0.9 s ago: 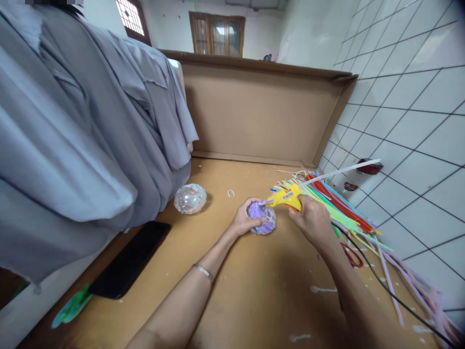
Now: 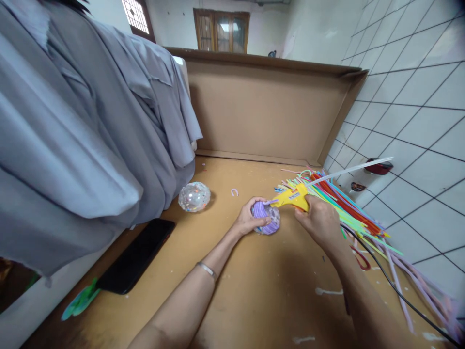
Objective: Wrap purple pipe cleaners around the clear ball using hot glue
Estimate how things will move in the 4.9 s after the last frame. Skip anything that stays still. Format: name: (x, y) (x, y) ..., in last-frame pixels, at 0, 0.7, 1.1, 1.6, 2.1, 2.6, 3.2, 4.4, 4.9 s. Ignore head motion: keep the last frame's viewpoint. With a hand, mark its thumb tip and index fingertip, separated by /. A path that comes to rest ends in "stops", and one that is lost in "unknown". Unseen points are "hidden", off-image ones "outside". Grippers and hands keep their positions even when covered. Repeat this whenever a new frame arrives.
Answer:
right hand: (298, 209)/(301, 210) (298, 208)/(300, 210) (298, 208)/(300, 209) (298, 209)/(301, 210) (299, 208)/(301, 209) (298, 208)/(300, 209) (297, 207)/(301, 209) (277, 209)/(273, 205) (283, 211)/(277, 213)

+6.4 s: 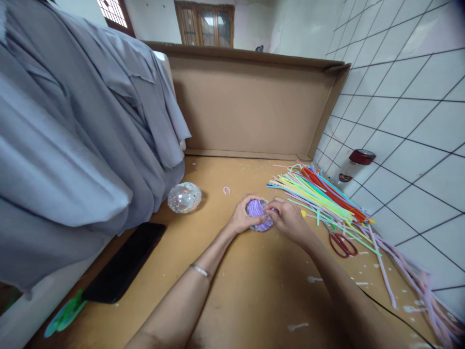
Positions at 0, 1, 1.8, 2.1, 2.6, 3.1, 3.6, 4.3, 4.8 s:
left hand: (265, 219)/(261, 201) (256, 201)/(261, 202) (256, 203)/(259, 202) (256, 203)/(259, 202) (262, 206)/(260, 202) stops
right hand: (269, 211)/(264, 213) (266, 213)/(262, 215) (265, 216)/(262, 217) (266, 216)/(261, 218) (265, 214)/(261, 217) (268, 216)/(265, 216) (275, 220)/(268, 221) (270, 220)/(263, 219) (271, 220)/(262, 219)

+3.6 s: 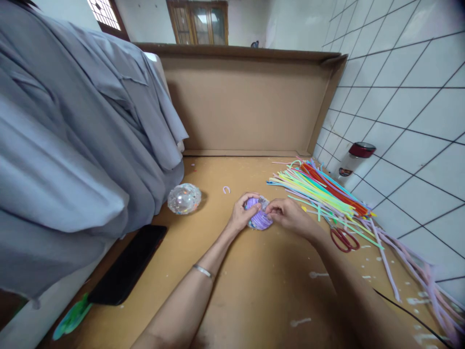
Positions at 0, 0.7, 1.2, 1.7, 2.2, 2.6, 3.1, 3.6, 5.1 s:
left hand: (260, 205)/(259, 199) (260, 205)/(259, 200) (261, 204)/(257, 196) (261, 204)/(257, 202) (268, 217)/(263, 200) (272, 226)/(264, 199) (271, 222)/(263, 198) stops
right hand: (274, 217)/(267, 219) (269, 217)/(262, 217) (270, 217)/(261, 217) (270, 217)/(263, 217) (271, 215)/(266, 216) (271, 215)/(265, 215) (268, 212)/(258, 207) (268, 211)/(257, 207) (271, 207)/(261, 201)

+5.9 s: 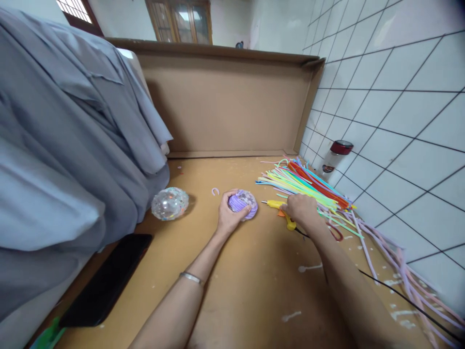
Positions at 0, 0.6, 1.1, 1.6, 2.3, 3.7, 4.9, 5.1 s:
clear ball wrapped in purple pipe cleaners: (243, 205) (242, 204) (246, 208) (247, 210) (248, 211) stops
yellow hot glue gun: (281, 207) (279, 199) (284, 175) (272, 187) stops
left hand: (250, 207)/(237, 194) (248, 207)/(237, 194) (250, 209)/(240, 195) (252, 214)/(244, 197) (254, 216)/(246, 198) stops
right hand: (280, 205)/(285, 205) (279, 204)/(287, 204) (280, 187)/(284, 185) (276, 196)/(280, 195) stops

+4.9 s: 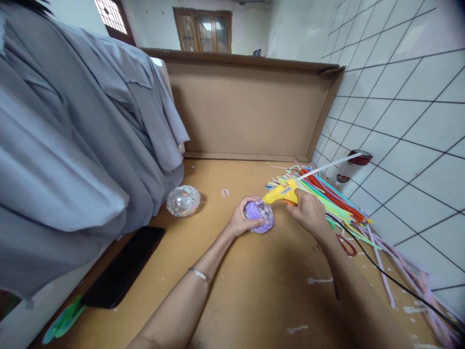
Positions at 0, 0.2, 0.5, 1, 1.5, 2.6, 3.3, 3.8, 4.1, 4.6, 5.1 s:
yellow hot glue gun: (284, 193) (284, 194) (285, 194) (285, 194) (285, 195) (287, 207) hidden hidden hidden hidden (300, 213)
right hand: (288, 202)/(291, 203) (288, 203)/(291, 203) (288, 204)/(292, 205) (288, 204)/(292, 205) (288, 204)/(292, 204) (286, 213)/(296, 212) (268, 206)/(266, 205) (272, 212)/(265, 214) (270, 213)/(264, 216) stops

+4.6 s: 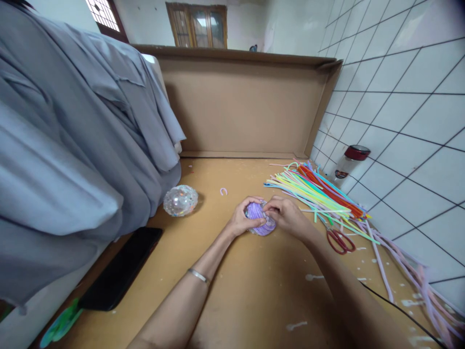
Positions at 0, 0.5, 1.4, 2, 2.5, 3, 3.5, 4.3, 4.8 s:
left hand: (267, 223)/(261, 205) (266, 222)/(261, 205) (266, 222)/(261, 205) (267, 222)/(261, 205) (268, 222)/(261, 205) (267, 222)/(262, 205) (261, 211)/(262, 205) stops

